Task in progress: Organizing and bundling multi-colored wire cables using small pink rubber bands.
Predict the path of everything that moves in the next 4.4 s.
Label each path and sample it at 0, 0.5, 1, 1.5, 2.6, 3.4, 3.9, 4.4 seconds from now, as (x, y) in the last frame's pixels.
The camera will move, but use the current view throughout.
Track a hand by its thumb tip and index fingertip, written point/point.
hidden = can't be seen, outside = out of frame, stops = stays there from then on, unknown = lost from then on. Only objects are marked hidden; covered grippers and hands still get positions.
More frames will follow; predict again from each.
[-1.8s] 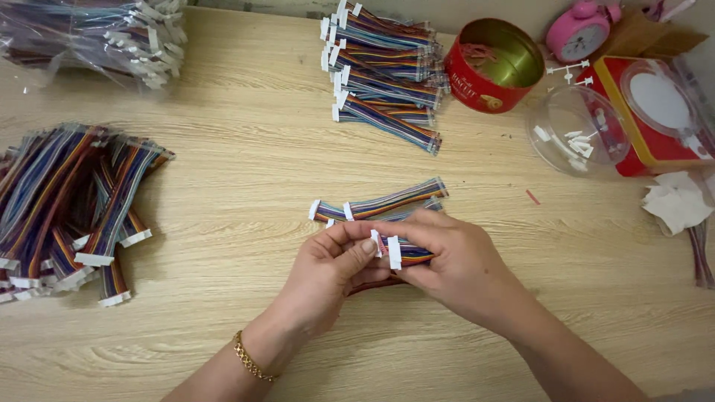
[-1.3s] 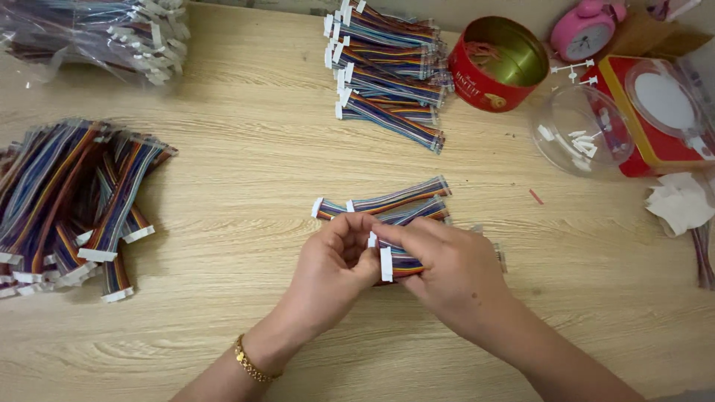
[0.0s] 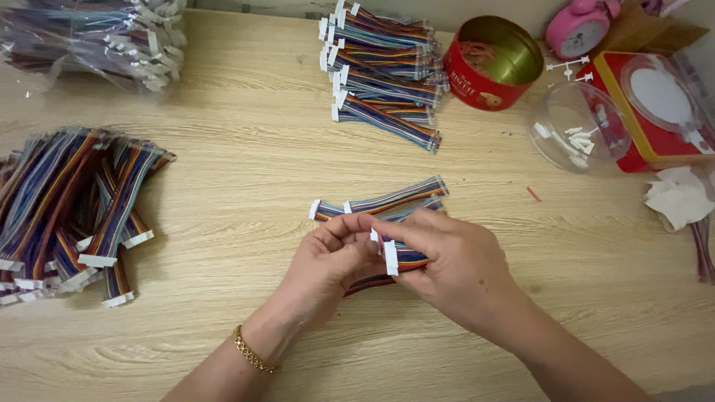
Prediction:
rainbow ribbon cable with white connector: (432, 258) (424, 263) (428, 250) (439, 251) (436, 256) (582, 228) (568, 229) (485, 253)
rainbow ribbon cable with white connector: (422, 239) (415, 239) (420, 239) (423, 239) (419, 239) (360, 136) (377, 155) (383, 190)
left hand: (371, 237)/(377, 226) (371, 248)/(376, 231) (371, 245)/(374, 228) (369, 235)/(376, 226) (359, 241)/(369, 231) (320, 115)/(302, 114) (325, 164)/(314, 151) (328, 197)/(330, 183)
right hand: (399, 272)/(367, 221) (391, 277)/(369, 225) (380, 262)/(390, 235) (385, 273)/(391, 222) (396, 249)/(407, 256) (539, 207)/(549, 203) (531, 206)/(542, 193) (446, 224)/(435, 212)

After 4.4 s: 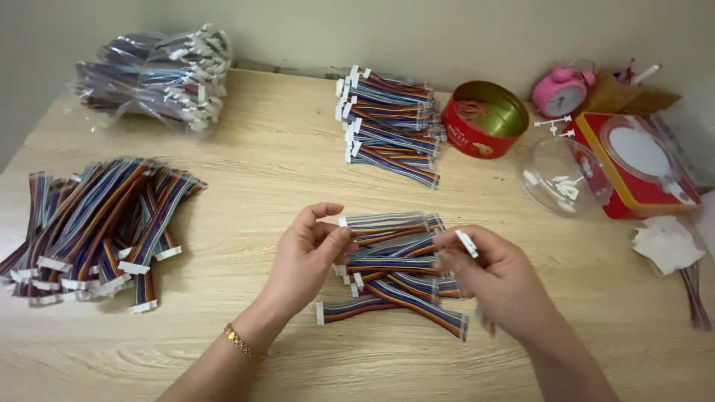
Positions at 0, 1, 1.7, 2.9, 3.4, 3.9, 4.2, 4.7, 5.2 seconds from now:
rainbow ribbon cable with white connector: (480, 281) (411, 273) (500, 302) (427, 274) (429, 279) (424, 286) (429, 282) (420, 294) (421, 290)
rainbow ribbon cable with white connector: (391, 224) (401, 234) (406, 252) (437, 246) (447, 244) (449, 250) (445, 250) (449, 255) (441, 256)
left hand: (344, 228)/(346, 217) (362, 255)/(362, 237) (353, 239)/(354, 231) (373, 254)/(373, 240) (374, 256)/(380, 252) (378, 265)/(383, 253) (379, 267)/(385, 253) (377, 267)/(380, 248) (376, 270)/(372, 244)
right hand: (446, 254)/(437, 245) (375, 274)/(361, 221) (459, 270)/(462, 281) (388, 283)/(382, 243) (399, 288)/(386, 250) (412, 289)/(384, 254) (407, 290)/(387, 253) (411, 292)/(383, 258) (405, 295)/(380, 257)

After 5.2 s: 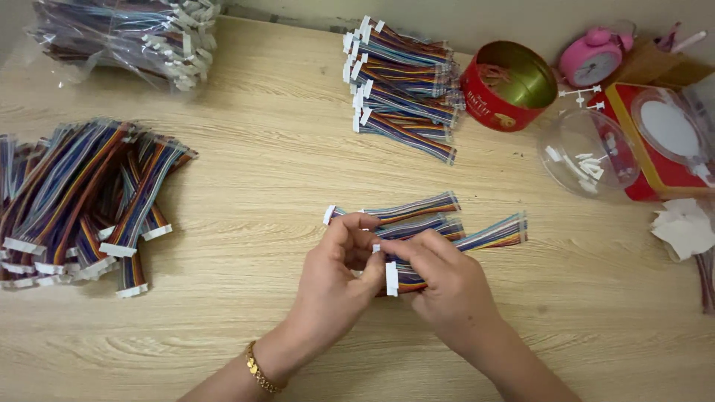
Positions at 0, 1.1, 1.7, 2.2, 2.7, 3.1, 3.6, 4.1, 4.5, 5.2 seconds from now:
rainbow ribbon cable with white connector: (431, 281) (448, 268) (449, 266) (444, 267) (438, 275) (439, 277) (432, 286) (435, 280) (435, 281) (442, 279)
left hand: (380, 255)/(377, 226) (383, 246)/(393, 241) (378, 242)/(388, 242) (381, 246)/(390, 243) (388, 259)/(396, 248) (386, 258)/(398, 246) (384, 259)/(389, 253) (389, 255)/(397, 249) stops
right hand: (412, 284)/(387, 243) (393, 271)/(396, 236) (399, 271)/(392, 234) (399, 275)/(390, 238) (405, 288)/(390, 241) (410, 291)/(394, 242) (420, 287)/(391, 244) (403, 287)/(389, 242) stops

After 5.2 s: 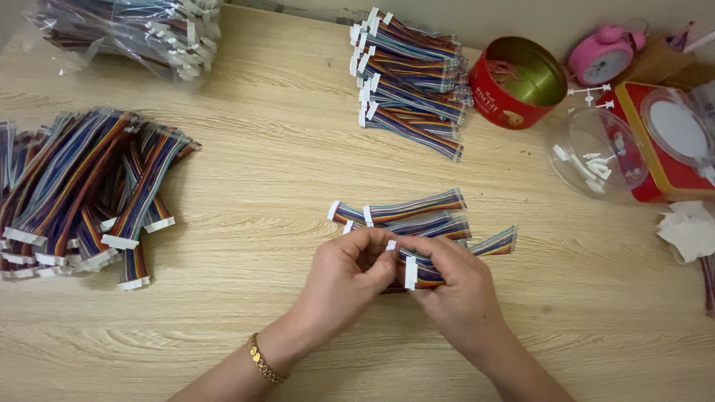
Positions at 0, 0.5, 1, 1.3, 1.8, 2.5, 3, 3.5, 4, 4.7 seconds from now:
rainbow ribbon cable with white connector: (446, 278) (433, 283) (436, 275) (439, 276) (452, 271) (439, 280) (435, 275) (436, 278) (466, 277) (464, 268)
rainbow ribbon cable with white connector: (458, 250) (459, 253) (453, 247) (452, 247) (451, 246) (462, 250) (459, 248) (455, 249) (440, 235) (434, 237)
right hand: (407, 280)/(401, 239) (413, 288)/(392, 242) (400, 285)/(392, 239) (406, 285)/(395, 241) (400, 275)/(398, 244) (416, 291)/(400, 247) (405, 282)/(398, 241) (402, 284)/(395, 243) (432, 265)/(433, 260) (410, 263)/(426, 269)

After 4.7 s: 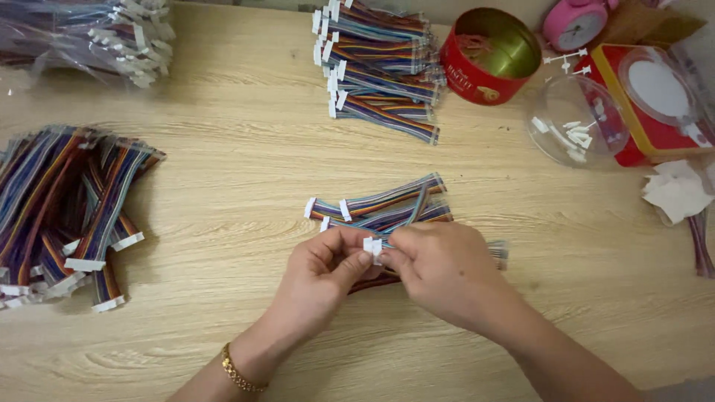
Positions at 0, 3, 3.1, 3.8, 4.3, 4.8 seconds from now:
rainbow ribbon cable with white connector: (441, 252) hidden hidden hidden (503, 135) (590, 141)
rainbow ribbon cable with white connector: (409, 223) (360, 211) (360, 211) (395, 208) hidden hidden
small loose bunch of ribbon cables: (382, 226) (382, 226) (382, 226) (382, 226) (393, 240) (368, 237)
bunch of small pink bands: hidden (534, 162) (531, 173) hidden hidden (545, 211)
right hand: (387, 253)/(404, 258) (532, 164)/(523, 156) (528, 177)/(519, 168) (485, 219)/(490, 176) (465, 151)/(470, 138) (507, 122)/(503, 122)

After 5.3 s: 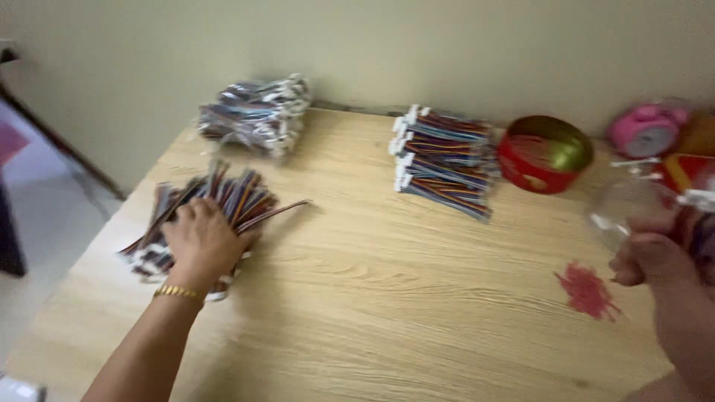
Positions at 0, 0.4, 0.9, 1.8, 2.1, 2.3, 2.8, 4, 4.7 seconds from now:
rainbow ribbon cable with white connector: (698, 234) outside outside outside (705, 321) (631, 394) outside (473, 347) (695, 357)
small loose bunch of ribbon cables: (229, 212) (272, 231) stops
neat stack of ribbon cables: (445, 159) (445, 159) (447, 162) (427, 211) stops
rainbow ribbon cable with white connector: hidden hidden hidden hidden (430, 203) (424, 201) (425, 207) (467, 322) (439, 306)
left hand: (251, 227)/(209, 200) (345, 208)/(327, 154) (486, 160)/(462, 115) (436, 154)/(427, 134) (384, 217)/(386, 200) (385, 228)/(384, 208) (384, 219)/(379, 213) (406, 304)/(409, 295) (384, 296)/(386, 290)
right hand: (642, 225)/(629, 231) outside/(711, 233) outside/(713, 247) (704, 259)/(690, 242) (680, 311)/(691, 303) (584, 378)/(602, 360) (635, 382)/(630, 369) (441, 324)/(440, 309) (651, 328)/(667, 335)

